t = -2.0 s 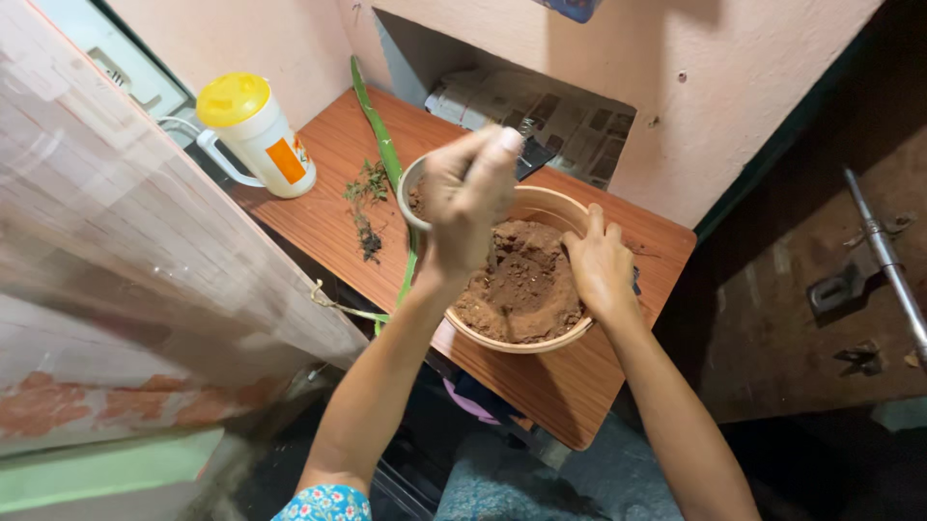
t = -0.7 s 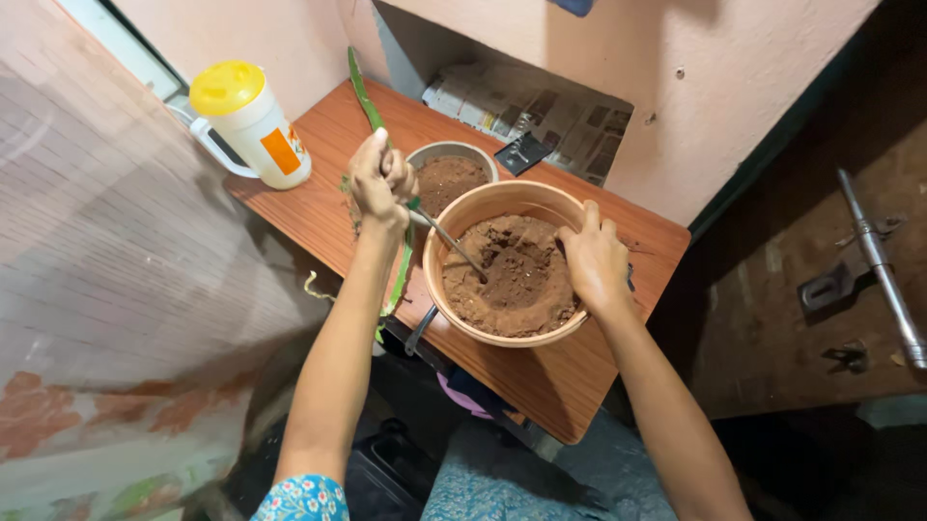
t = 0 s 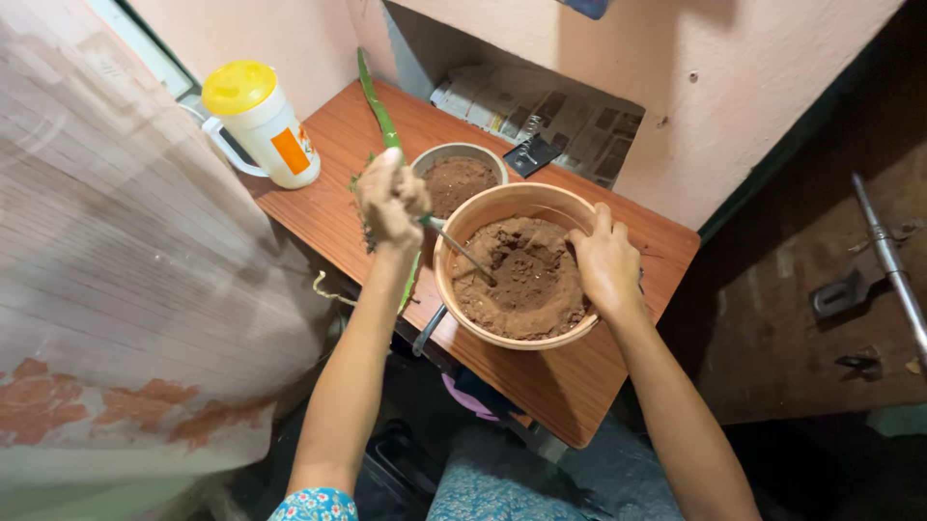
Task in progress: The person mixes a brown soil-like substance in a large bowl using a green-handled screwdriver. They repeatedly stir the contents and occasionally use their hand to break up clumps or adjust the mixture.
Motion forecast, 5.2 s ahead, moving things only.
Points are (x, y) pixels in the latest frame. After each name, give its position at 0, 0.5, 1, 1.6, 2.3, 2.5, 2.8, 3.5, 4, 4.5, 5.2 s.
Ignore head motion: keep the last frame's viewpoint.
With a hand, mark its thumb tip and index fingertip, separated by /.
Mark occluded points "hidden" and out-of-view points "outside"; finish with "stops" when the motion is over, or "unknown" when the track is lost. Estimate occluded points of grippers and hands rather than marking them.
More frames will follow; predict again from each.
green-handled screwdriver: (442, 233) (453, 211) (530, 234) (531, 233) (506, 211) (499, 227) (490, 207) (481, 221) (418, 228) (457, 210) (464, 201)
left hand: (395, 153)/(396, 189) (426, 141)/(425, 184) (596, 191)/(578, 218) (596, 189)/(584, 214) (556, 179)/(551, 211) (551, 181)/(563, 207) (538, 168)/(534, 202) (520, 174)/(507, 199) (335, 166)/(353, 206) (446, 139)/(437, 189) (466, 121)/(441, 166)
right hand: (583, 252)/(576, 242) (585, 254)/(571, 240) (587, 264)/(568, 230) (582, 254)/(573, 225) (567, 241)/(573, 229) (572, 235)/(581, 215) (583, 269)/(565, 234) (580, 256)/(565, 234) (580, 252)/(564, 232) (585, 256)/(560, 229) (582, 249)/(560, 226)

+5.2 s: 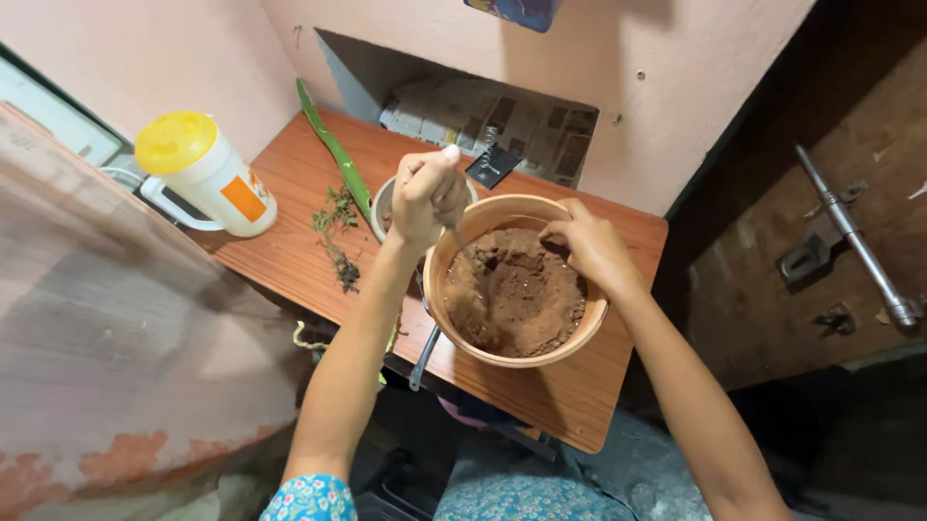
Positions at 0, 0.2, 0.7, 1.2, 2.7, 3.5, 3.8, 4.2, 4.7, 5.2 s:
green-handled screwdriver: (455, 232) (449, 220) (470, 229) (486, 228) (484, 229) (501, 241) (522, 260) (542, 273) (544, 266) (545, 259)
left hand: (444, 152)/(425, 201) (427, 154)/(410, 203) (473, 158)/(448, 206) (505, 164)/(479, 213) (483, 181)/(479, 230) (517, 187)/(506, 232) (557, 203)/(535, 244) (583, 228)/(557, 262) (585, 211)/(562, 252) (592, 202)/(563, 241)
right hand: (570, 253)/(545, 234) (570, 257)/(546, 235) (571, 256)/(545, 232) (569, 252)/(543, 233) (564, 245)/(530, 232) (555, 234)/(522, 219) (532, 232)/(516, 208) (533, 225)/(525, 220) (531, 210)/(523, 199) (534, 222)/(523, 203)

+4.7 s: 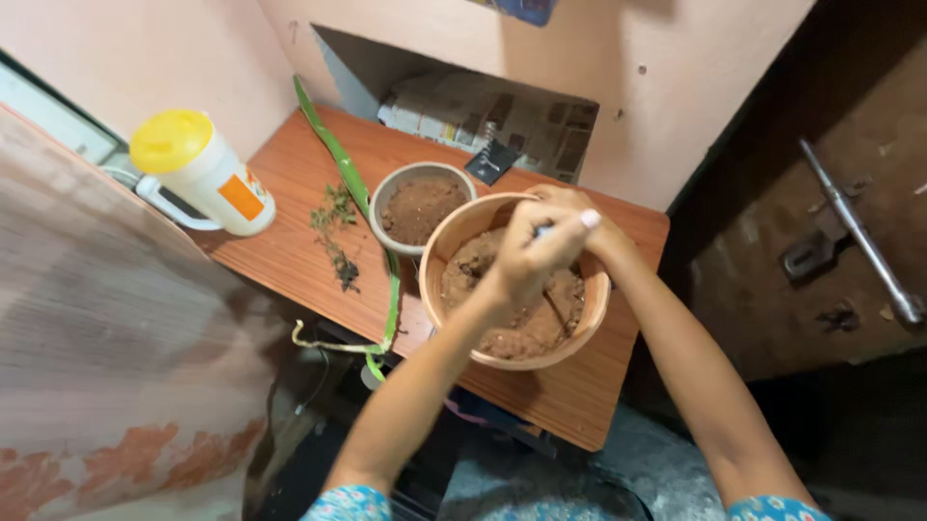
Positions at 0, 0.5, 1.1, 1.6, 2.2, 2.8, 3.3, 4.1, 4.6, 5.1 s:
green-handled screwdriver: (545, 269) (546, 262) (527, 257) (526, 251) (540, 246) (524, 257) (451, 261) (453, 293) (524, 268) (554, 266)
left hand: (586, 214)/(564, 255) (594, 204)/(565, 243) (571, 205)/(548, 245) (558, 199)/(538, 242) (576, 189)/(550, 234) (556, 204)/(542, 244) (434, 196)/(436, 243) (411, 243)/(430, 245) (548, 193)/(549, 215) (585, 194)/(577, 219)
right hand: (532, 209)/(524, 198) (535, 221)/(523, 202) (531, 220)/(526, 205) (534, 222)/(534, 208) (533, 216)/(529, 206) (533, 221)/(532, 209) (571, 228)/(535, 211) (541, 256)/(536, 240) (542, 260)/(509, 229) (536, 255)/(508, 229)

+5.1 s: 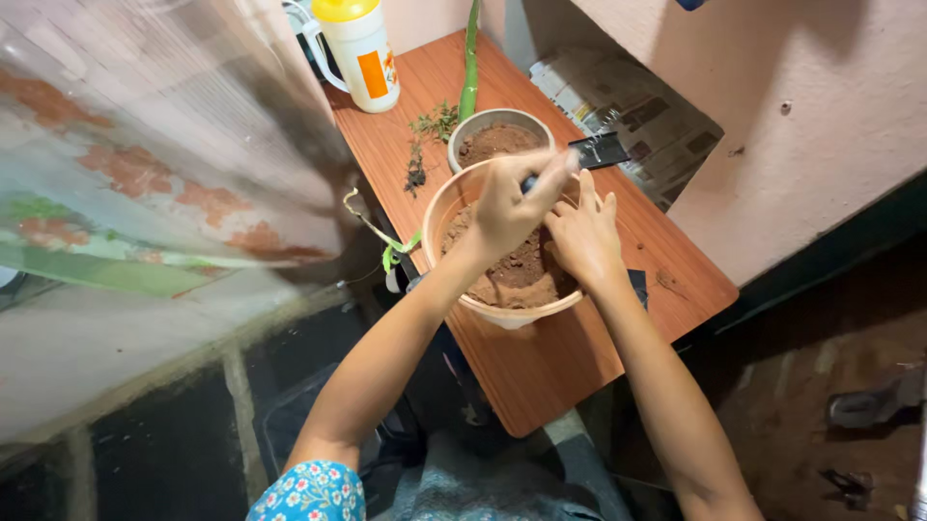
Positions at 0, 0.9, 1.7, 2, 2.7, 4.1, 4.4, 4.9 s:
green-handled screwdriver: (517, 214) (487, 197) (450, 182) (483, 193) (442, 189) (424, 172) (486, 175) (417, 214)
left hand: (575, 159)/(564, 186) (514, 105)/(511, 153) (424, 85)/(438, 78) (506, 120)/(501, 167) (404, 105)/(412, 155) (373, 92)/(386, 100) (521, 98)/(522, 136) (333, 148)/(352, 183)
right hand: (555, 242)/(543, 205) (552, 239)/(550, 218) (542, 261)/(535, 242) (542, 247)/(548, 241) (584, 323)/(596, 277) (569, 243)/(565, 223) (569, 237)/(560, 219) (570, 241)/(560, 216)

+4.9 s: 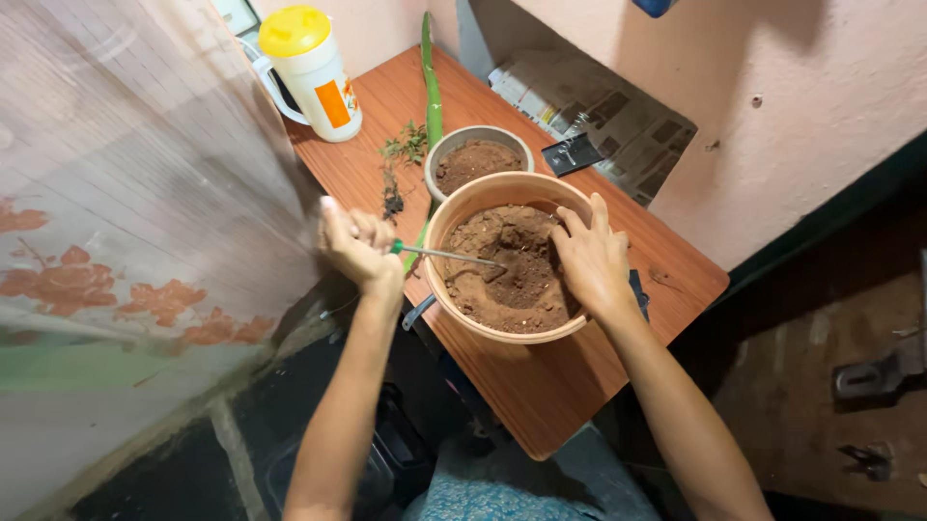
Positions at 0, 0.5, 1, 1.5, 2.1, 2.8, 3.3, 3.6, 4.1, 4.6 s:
green-handled screwdriver: (416, 250) (483, 215) (422, 219) (464, 202) (427, 221) (410, 255) (476, 226) (464, 220) (449, 241) (448, 216)
left hand: (318, 195)/(343, 229) (506, 138)/(506, 183) (357, 136)/(369, 173) (471, 117)/(478, 157) (355, 142)/(376, 184) (323, 203)/(347, 234) (490, 142)/(496, 196) (420, 136)/(440, 172) (407, 156)/(423, 179) (415, 149)/(428, 162)
right hand: (569, 251)/(555, 227) (569, 251)/(551, 228) (566, 247)/(552, 227) (565, 244)/(559, 233) (588, 244)/(583, 232) (569, 237)/(562, 225) stops

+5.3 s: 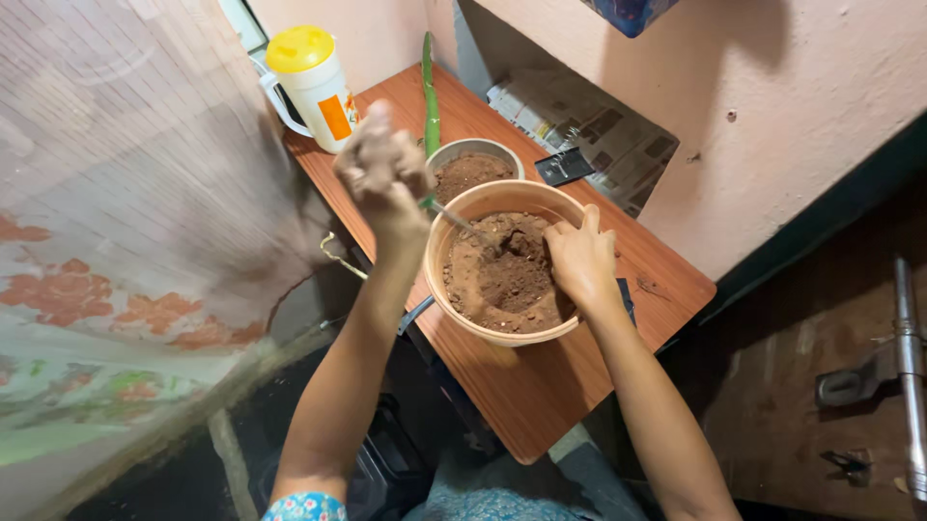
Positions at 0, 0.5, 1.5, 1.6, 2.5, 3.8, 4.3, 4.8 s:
green-handled screwdriver: (435, 204) (500, 217) (508, 201) (497, 192) (492, 190) (425, 217) (434, 214) (425, 202)
large peach plastic pot of soil: (508, 263) (507, 264) (507, 264) (507, 263) (509, 264) (531, 272) (545, 278) (542, 277)
left hand: (380, 124)/(395, 132) (529, 142)/(534, 183) (534, 125)/(540, 169) (523, 117)/(532, 161) (515, 114)/(518, 161) (329, 189)/(346, 205) (339, 194)/(361, 210) (338, 200)/(354, 211)
right hand: (560, 247)/(553, 237) (558, 248)/(551, 238) (561, 252)/(546, 228) (562, 250)/(543, 226) (563, 254)/(549, 232) (498, 291)/(499, 262) (503, 301)/(508, 272) (496, 305)/(503, 304)

